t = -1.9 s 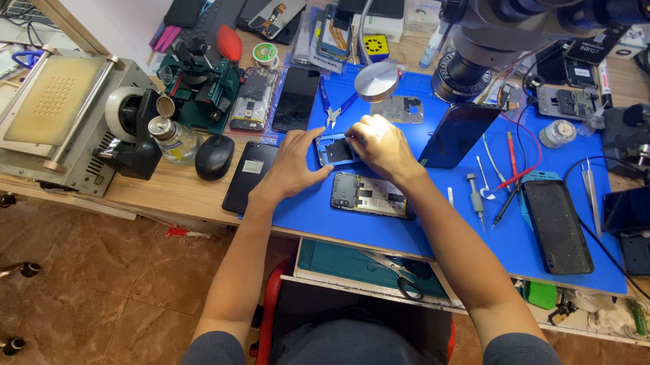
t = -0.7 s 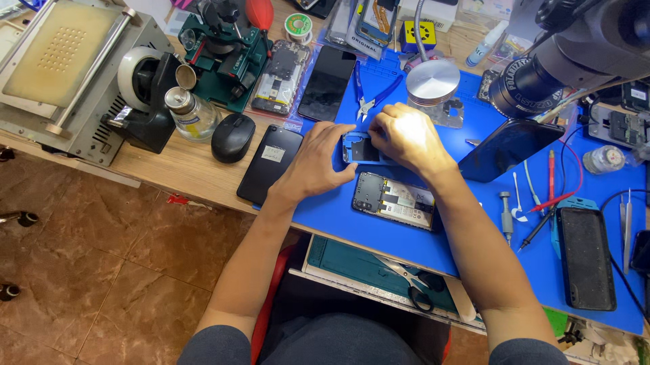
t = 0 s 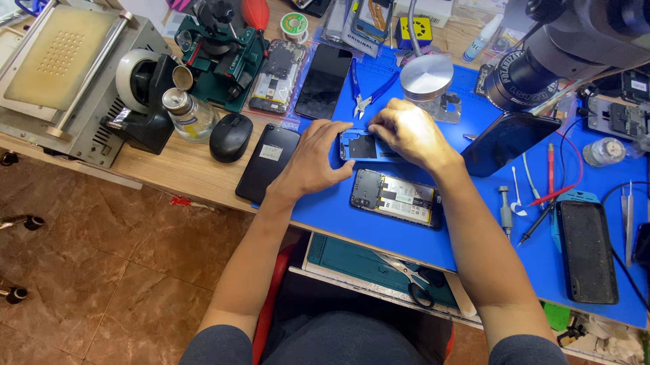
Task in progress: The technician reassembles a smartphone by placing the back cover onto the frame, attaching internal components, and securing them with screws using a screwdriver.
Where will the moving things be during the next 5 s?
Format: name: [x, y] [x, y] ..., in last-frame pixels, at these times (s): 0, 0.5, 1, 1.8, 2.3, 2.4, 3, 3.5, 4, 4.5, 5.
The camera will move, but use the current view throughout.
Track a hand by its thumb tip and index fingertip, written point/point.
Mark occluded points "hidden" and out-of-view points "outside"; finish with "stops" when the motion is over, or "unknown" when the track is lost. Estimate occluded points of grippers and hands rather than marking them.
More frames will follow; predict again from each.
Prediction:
left hand: [351, 165]/[352, 125] [351, 165]/[352, 125] [351, 164]/[353, 125] [352, 164]/[352, 126] [351, 169]/[355, 130] [351, 161]/[352, 128] [349, 138]/[349, 139] [347, 134]/[345, 136] [352, 170]/[355, 128] [349, 165]/[350, 126] [349, 167]/[349, 128]
right hand: [373, 129]/[377, 126] [371, 129]/[375, 126] [369, 132]/[374, 128] [365, 138]/[371, 133] [369, 129]/[377, 129] [368, 130]/[375, 129] [356, 137]/[361, 138] [351, 138]/[356, 134] [371, 126]/[379, 124] [359, 129]/[370, 128] [359, 127]/[368, 124]

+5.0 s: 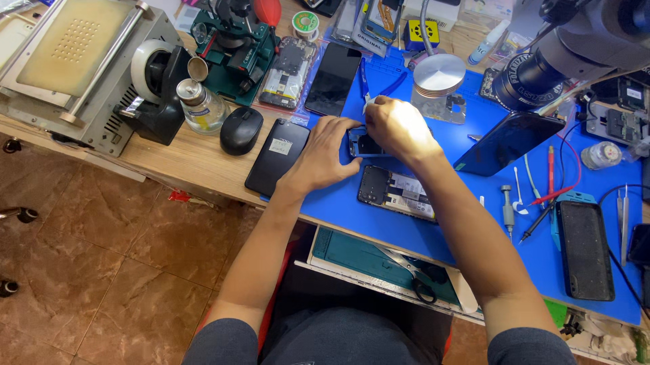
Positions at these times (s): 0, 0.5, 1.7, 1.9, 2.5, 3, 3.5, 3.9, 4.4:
blue phone back cover: [381, 144] [383, 143] [384, 143] [384, 143] [388, 142] [394, 148] [386, 154] [390, 160] [387, 162]
left hand: [359, 163]/[360, 125] [359, 162]/[359, 126] [359, 161]/[359, 125] [361, 161]/[359, 126] [361, 161]/[360, 124] [362, 157]/[363, 120] [363, 142]/[355, 109] [368, 149]/[357, 118] [364, 151]/[352, 117]
right hand: [368, 125]/[376, 122] [372, 125]/[375, 123] [368, 126]/[377, 122] [367, 128]/[377, 123] [389, 128]/[391, 123] [391, 134]/[398, 133] [391, 139]/[394, 142] [380, 138]/[382, 135] [371, 138]/[381, 138]

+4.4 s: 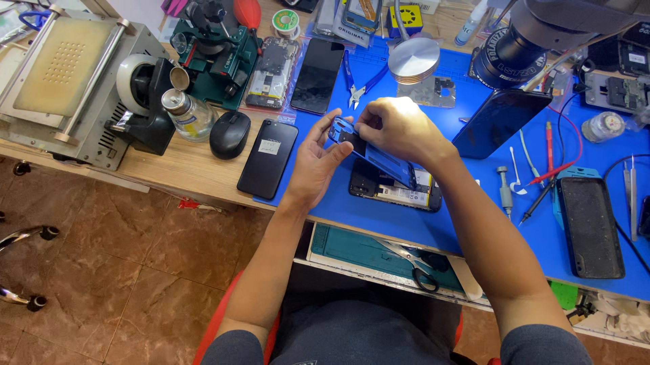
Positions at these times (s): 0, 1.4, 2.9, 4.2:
blue phone back cover: [374, 153] [368, 161] [408, 172] [408, 175]
left hand: [350, 144]/[337, 111] [339, 143]/[337, 116] [380, 157]/[372, 124] [384, 169]/[372, 129]
right hand: [356, 131]/[367, 130] [366, 131]/[364, 137] [414, 142]/[408, 143] [414, 154]/[412, 152]

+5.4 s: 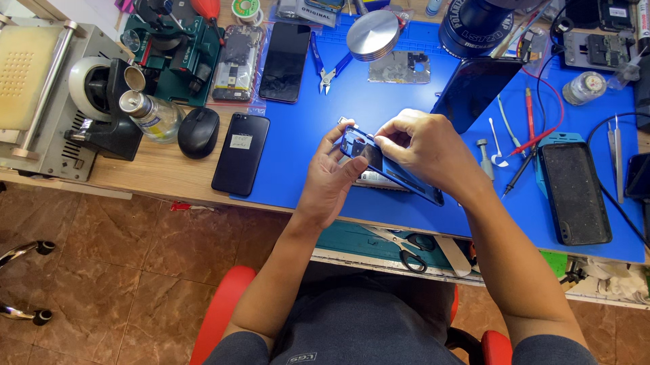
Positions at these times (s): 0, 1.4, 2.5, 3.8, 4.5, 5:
blue phone back cover: [389, 167] [384, 169] [377, 171] [369, 158] stops
left hand: [362, 158]/[349, 123] [357, 161]/[343, 124] [355, 166]/[339, 124] [341, 145]/[331, 114] [345, 149]/[330, 112] [336, 145]/[324, 112]
right hand: [378, 142]/[381, 143] [371, 140]/[373, 141] [364, 141]/[372, 143] [358, 134]/[359, 136] [356, 127]/[360, 132] [366, 138]/[365, 139]

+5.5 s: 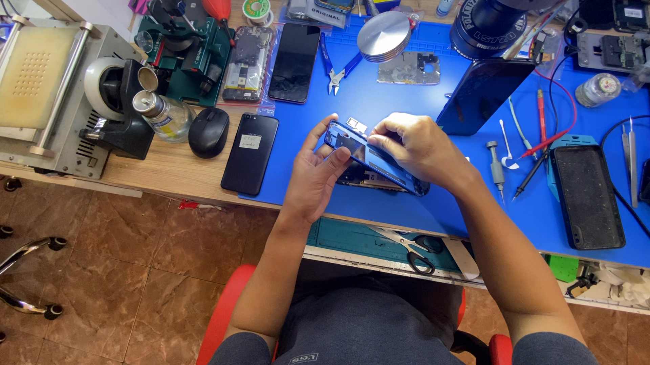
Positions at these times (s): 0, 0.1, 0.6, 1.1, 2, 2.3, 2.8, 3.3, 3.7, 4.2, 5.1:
blue phone back cover: [374, 158] [374, 158] [375, 159] [377, 159] [378, 164] [376, 164] [377, 166] [377, 165] [375, 163] [372, 163] [312, 165]
left hand: [347, 149]/[333, 115] [347, 150]/[333, 115] [349, 151]/[335, 116] [352, 152]/[336, 116] [352, 155]/[340, 119] [349, 153]/[338, 120] [351, 153]/[339, 122] [349, 153]/[339, 120] [350, 154]/[337, 120] [345, 151]/[335, 120] [271, 157]/[276, 131]
right hand: [376, 137]/[375, 142] [374, 138]/[376, 141] [372, 143]/[372, 146] [374, 141]/[376, 144] [367, 139]/[371, 141] [364, 135]/[367, 139] [360, 137]/[368, 141] [362, 136]/[370, 139] [360, 135]/[367, 140] [361, 131]/[362, 138] [385, 175]/[387, 145]

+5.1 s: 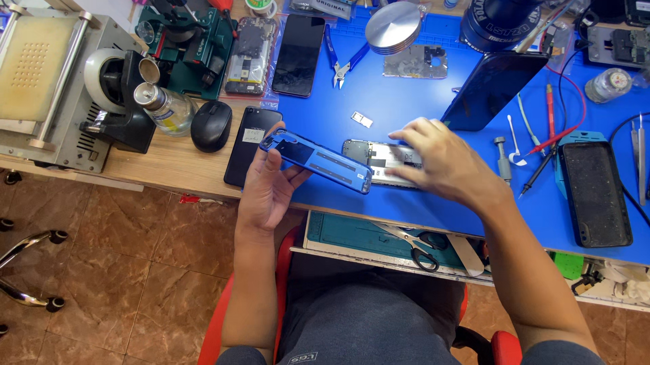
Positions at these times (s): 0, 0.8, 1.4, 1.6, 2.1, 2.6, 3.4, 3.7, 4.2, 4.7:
blue phone back cover: [316, 161] [338, 190] [375, 181] [376, 176] [380, 162] [383, 148] [370, 151] [359, 166] [360, 165] [382, 167]
black smartphone body with exposed battery: [391, 164] [400, 142] [387, 162] [383, 165] [382, 168] [386, 146] [374, 146] [367, 166] [363, 165] [384, 169]
left hand: [275, 152]/[280, 126] [301, 181]/[304, 146] [351, 177]/[336, 142] [353, 175]/[338, 141] [352, 162]/[340, 138] [339, 131]/[344, 115] [324, 125]/[345, 115] [334, 114]/[372, 121] [372, 113]/[404, 141] [388, 166]/[399, 149]
right hand: [390, 171]/[392, 141] [417, 147]/[422, 133] [409, 172]/[406, 161] [406, 176]/[403, 164] [405, 177]/[393, 166] [414, 172]/[416, 148] [411, 192]/[429, 135] [419, 142]/[404, 128] [403, 126]/[396, 130] [425, 150]/[426, 119]

